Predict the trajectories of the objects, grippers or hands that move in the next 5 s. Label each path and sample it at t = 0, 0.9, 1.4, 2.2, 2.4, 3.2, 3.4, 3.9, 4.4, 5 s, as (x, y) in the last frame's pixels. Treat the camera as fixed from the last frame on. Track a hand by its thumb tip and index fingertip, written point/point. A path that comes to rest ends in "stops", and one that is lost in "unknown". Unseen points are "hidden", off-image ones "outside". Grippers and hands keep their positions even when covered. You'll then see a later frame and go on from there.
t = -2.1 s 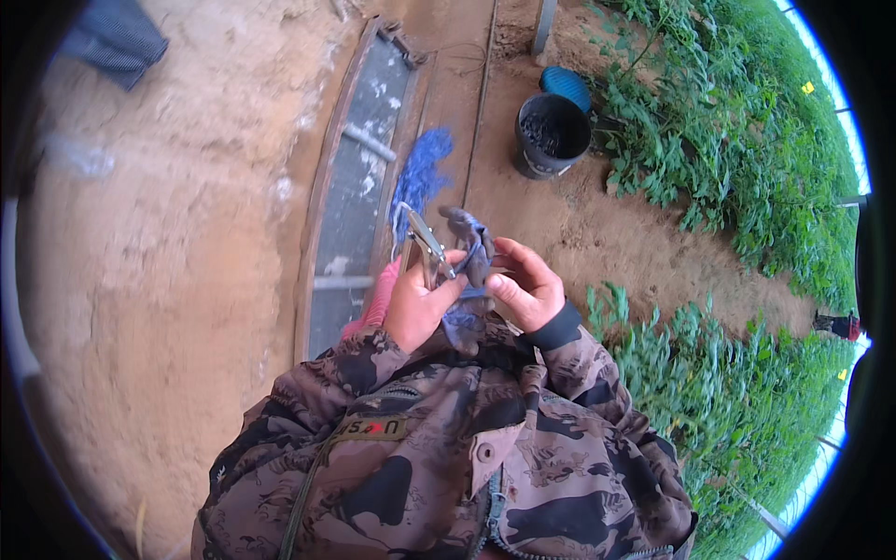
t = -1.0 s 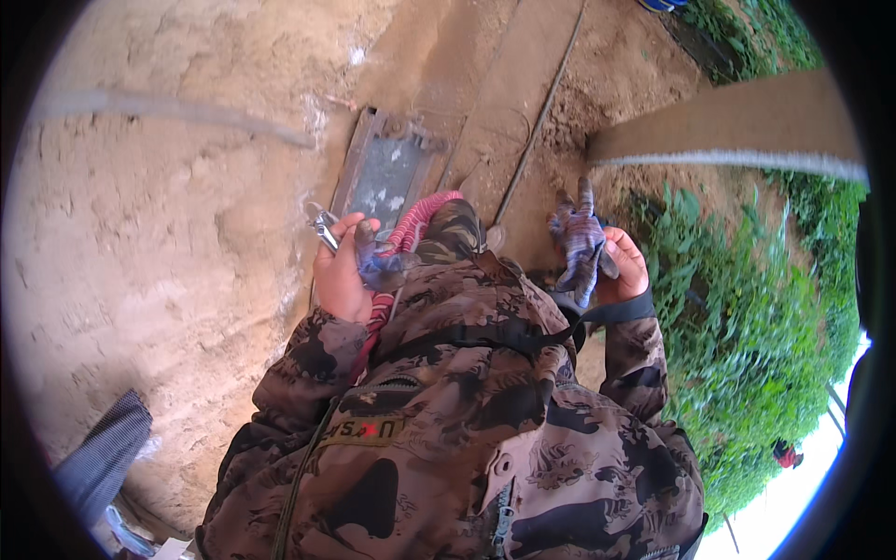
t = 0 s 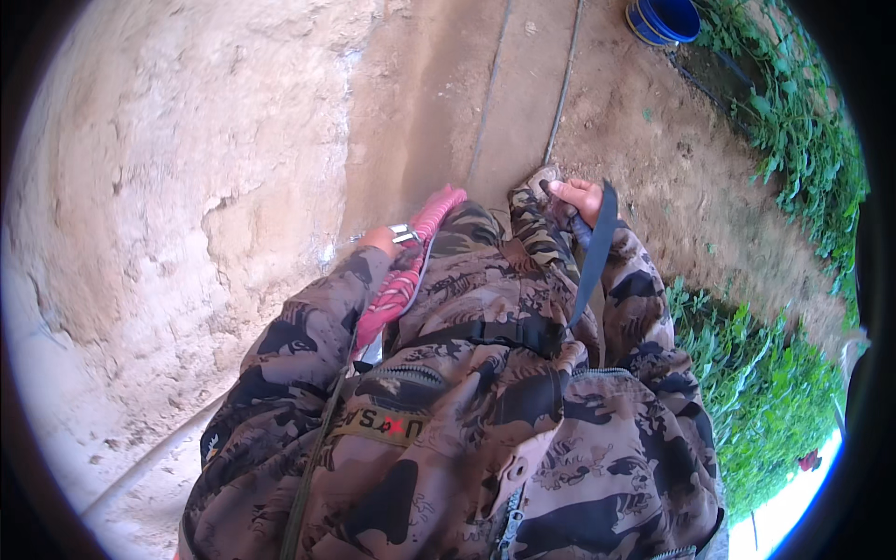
metal tool with white cord: (402, 234) (393, 310) (426, 325) (394, 372) (386, 384) (475, 195) (488, 170) (498, 117) (514, 17) (573, 0)
blue-grey work glove: hidden hidden (399, 358) (410, 398) (404, 383) (440, 295) (454, 262) (493, 164) (505, 47) (537, 10)
blue-grey work glove: (567, 217) (512, 229) (495, 280) (470, 307) (461, 307) hidden hidden hidden (603, 123) (670, 112)
pink striped cloth: (406, 273) (406, 273) (452, 317) (443, 340) (432, 333) (473, 179) (516, 130) (463, 122) (544, 48) (607, 48)
left hand: (401, 249)/(393, 238) (403, 313)/(400, 321) (433, 332)/(428, 330) (419, 389)/(415, 394) (395, 378)/(397, 376) (471, 217)/(475, 210) (490, 196)/(494, 194) (511, 144)/(510, 146) (524, 28)/(524, 37) (577, 10)/(563, 21)
right hand: (553, 185)/(557, 198) (480, 223)/(478, 224) (467, 270)/(478, 275) (447, 305)/(445, 301) (435, 297)/(431, 296) (499, 242)/(490, 239) (544, 201)/(530, 198) (519, 104)/(524, 111) (589, 94)/(590, 95) (650, 63)/(640, 56)

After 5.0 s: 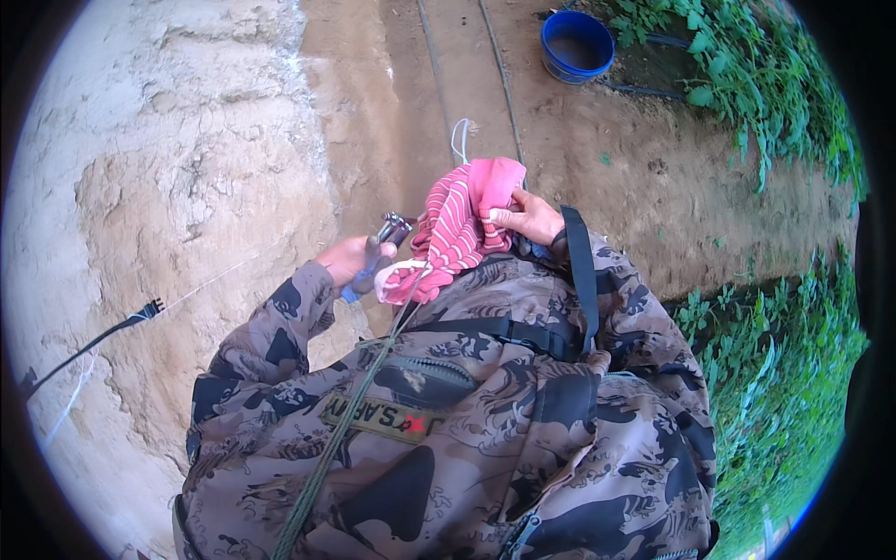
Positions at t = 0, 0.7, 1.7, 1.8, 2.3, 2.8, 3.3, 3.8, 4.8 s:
metal tool with white cord: (392, 231) (376, 220) (388, 186) (387, 181) (398, 162) (415, 180) (426, 184) (447, 185) (517, 55)
blue-grey work glove: (364, 273) (360, 266) (371, 239) (371, 236) (387, 216) (389, 228) (393, 246) (407, 239) (504, 117)
blue-grey work glove: (532, 249) (559, 211) (474, 221) (468, 219) (458, 209) hidden hidden hidden hidden
pink striped cloth: (455, 224) (451, 169) (425, 175) (429, 171) (446, 161) (464, 161) (481, 158) (492, 173) (452, 168)
left hand: (394, 246)/(391, 257) (390, 239)/(386, 236) (397, 215)/(394, 204) (395, 213)/(388, 202) (413, 191)/(410, 178) (424, 199)/(427, 198) (432, 229)/(416, 210) (453, 219)/(469, 209) (524, 92)/(513, 87)
right hand: (496, 217)/(497, 198) (577, 160)/(558, 145) (452, 160)/(446, 147) (444, 169)/(437, 156) (440, 159)/(431, 146) (425, 229)/(409, 226) (453, 222)/(444, 203) (470, 244)/(490, 242) (467, 222)/(460, 202)

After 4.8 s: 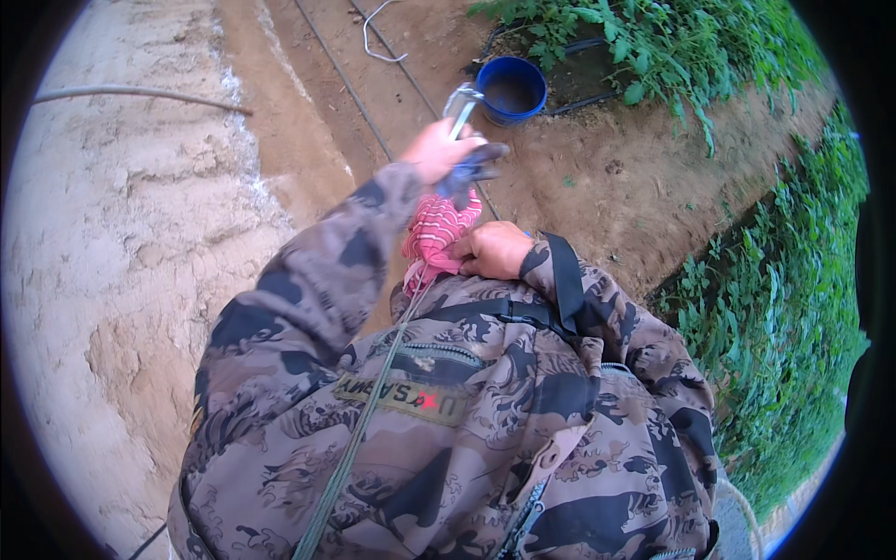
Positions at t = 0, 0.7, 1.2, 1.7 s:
metal tool with white cord: (461, 112) (524, 178) (508, 191) (511, 200)
blue-grey work glove: (468, 171) (514, 228) (503, 233) (498, 234)
blue-grey work glove: hidden (582, 238) (534, 201) (531, 219)
pink striped cloth: (441, 231) (457, 198) stops
left hand: (477, 143)/(467, 141) (524, 187)/(527, 202) (521, 216)/(524, 212) (518, 221)/(521, 218)
right hand: (467, 272)/(455, 257) (614, 215)/(605, 208) (548, 221)/(548, 192) unknown

